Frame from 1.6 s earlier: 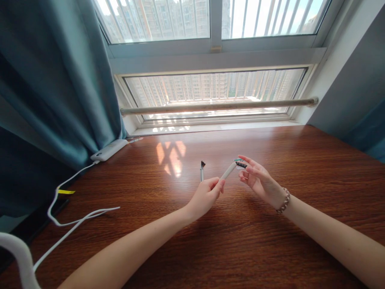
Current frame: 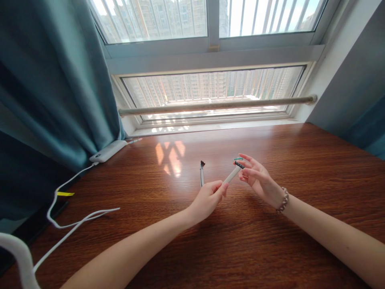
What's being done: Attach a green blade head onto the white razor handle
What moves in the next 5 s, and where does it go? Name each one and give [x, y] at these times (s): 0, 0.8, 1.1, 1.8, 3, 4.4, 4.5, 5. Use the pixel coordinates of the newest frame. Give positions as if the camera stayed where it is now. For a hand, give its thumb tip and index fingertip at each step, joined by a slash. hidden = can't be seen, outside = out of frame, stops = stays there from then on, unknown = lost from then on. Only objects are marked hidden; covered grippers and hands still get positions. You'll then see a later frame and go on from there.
right hand: [244, 170]/[242, 156] [241, 173]/[241, 156] [240, 173]/[247, 151] [239, 175]/[248, 151] [239, 178]/[248, 153] [240, 174]/[253, 151] stops

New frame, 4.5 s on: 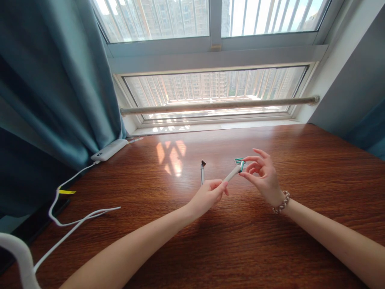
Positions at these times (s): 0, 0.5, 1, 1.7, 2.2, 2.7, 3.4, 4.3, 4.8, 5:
white cleaning brush: [223, 182] [221, 182] [223, 181] [218, 178] [220, 185] [214, 181] [220, 182] [218, 181] [220, 182] [217, 181]
green blade head: [242, 166] [243, 165] [243, 165] [241, 170] [232, 182] [230, 183] [236, 172] stops
left hand: [227, 180]/[227, 195] [226, 180]/[226, 193] [227, 180]/[227, 194] [221, 176]/[225, 187] [232, 188]/[231, 194] [225, 179]/[223, 187] [223, 178]/[221, 196] [221, 175]/[218, 195] [223, 177]/[218, 197] [220, 175]/[217, 195]
right hand: [242, 174]/[254, 151] [243, 172]/[254, 151] [243, 172]/[254, 151] [241, 176]/[249, 155] [233, 193]/[239, 164] [233, 188]/[233, 182] [238, 177]/[235, 172] stops

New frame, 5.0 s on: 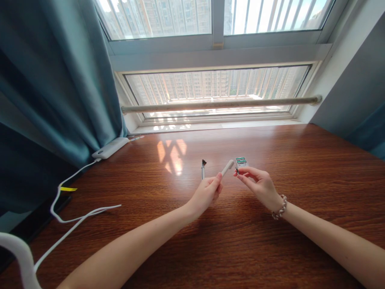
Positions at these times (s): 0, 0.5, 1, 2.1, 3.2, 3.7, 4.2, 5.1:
green blade head: [237, 171] [236, 171] [235, 171] [231, 180] [237, 170] [229, 183] [231, 186] [238, 173]
left hand: [221, 174]/[218, 194] [221, 174]/[219, 193] [222, 175]/[218, 194] [228, 181]/[231, 185] [223, 175]/[217, 193] [227, 181]/[230, 182] [235, 188]/[235, 186] [226, 177]/[222, 194]
right hand: [239, 177]/[236, 173] [238, 178]/[236, 174] [238, 177]/[235, 173] [234, 189]/[235, 168] [242, 176]/[247, 156] [234, 191]/[237, 164] [234, 190]/[229, 183] [240, 178]/[237, 173]

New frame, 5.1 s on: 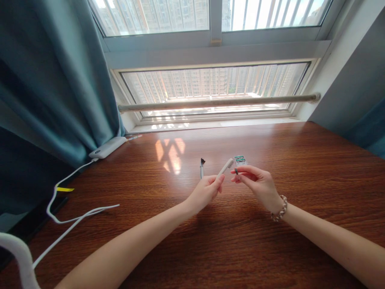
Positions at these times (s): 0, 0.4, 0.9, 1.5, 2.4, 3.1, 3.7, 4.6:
green blade head: [236, 172] [233, 178] [229, 188] [234, 173] [239, 170] [238, 170] [237, 171] [235, 173]
left hand: [225, 176]/[221, 192] [225, 176]/[228, 185] [232, 187]/[234, 191] [222, 174]/[231, 191] [226, 178]/[225, 198] [224, 176]/[225, 195] stops
right hand: [238, 176]/[236, 171] [236, 183]/[232, 177] [232, 193]/[226, 176] [236, 182]/[242, 158] [240, 176]/[246, 158] [239, 177]/[244, 158] [238, 178]/[243, 159] [235, 180]/[242, 158]

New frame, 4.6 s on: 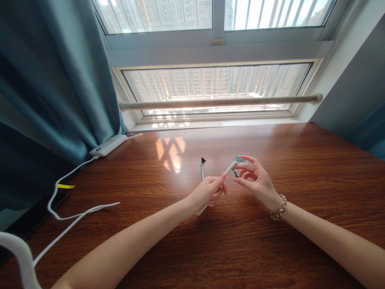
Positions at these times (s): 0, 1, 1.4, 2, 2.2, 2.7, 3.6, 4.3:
white cleaning brush: [218, 184] [218, 185] [218, 184] [214, 183] [216, 187] [224, 196] [238, 193] [235, 193]
green blade head: [235, 173] [236, 173] [237, 172] [238, 168] [237, 169] [237, 167] [246, 161] [245, 159]
left hand: [225, 175]/[226, 194] [225, 174]/[226, 194] [226, 175]/[225, 194] [221, 173]/[219, 182] [220, 174]/[224, 183] [229, 185]/[224, 185] [234, 177]/[228, 187] [242, 164]/[233, 155]
right hand: [236, 180]/[242, 158] [237, 181]/[241, 162] [236, 179]/[242, 159] [242, 170]/[243, 159] [239, 173]/[243, 159] [237, 175]/[243, 157] [242, 164]/[247, 157] [243, 163]/[247, 156]

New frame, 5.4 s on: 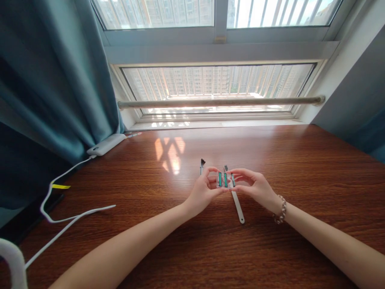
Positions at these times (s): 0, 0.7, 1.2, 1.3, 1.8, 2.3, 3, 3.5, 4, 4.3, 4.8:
green blade head: [233, 181] [231, 181] [234, 187] [237, 193] [238, 201] [228, 194] [228, 190] hidden hidden hidden hidden
clear plastic blade case: [224, 180] [224, 181] [228, 186] [231, 191] [233, 196] [227, 188] [229, 185] [266, 155] [265, 161] [268, 163] [268, 163]
green blade head: [220, 179] [219, 180] [223, 185] [226, 188] [228, 190] [235, 176] [240, 180] [240, 180] [240, 180] [240, 180] [236, 178]
left hand: [228, 189]/[220, 174] [228, 191]/[217, 176] [232, 198]/[224, 179] [233, 203]/[229, 183] [231, 204]/[234, 183] [225, 187]/[231, 178] [223, 183]/[227, 179] [227, 188]/[233, 186] [236, 184]/[234, 183] [252, 186]/[238, 174] [243, 182]/[228, 170]
right hand: [234, 189]/[230, 173] [233, 190]/[230, 174] [235, 186]/[230, 174] [236, 184]/[230, 179] [235, 188]/[230, 188] [239, 176]/[239, 177] [230, 198]/[231, 172] [266, 159]/[268, 144] [266, 164]/[264, 148] [266, 159]/[264, 148] [257, 174]/[254, 168]

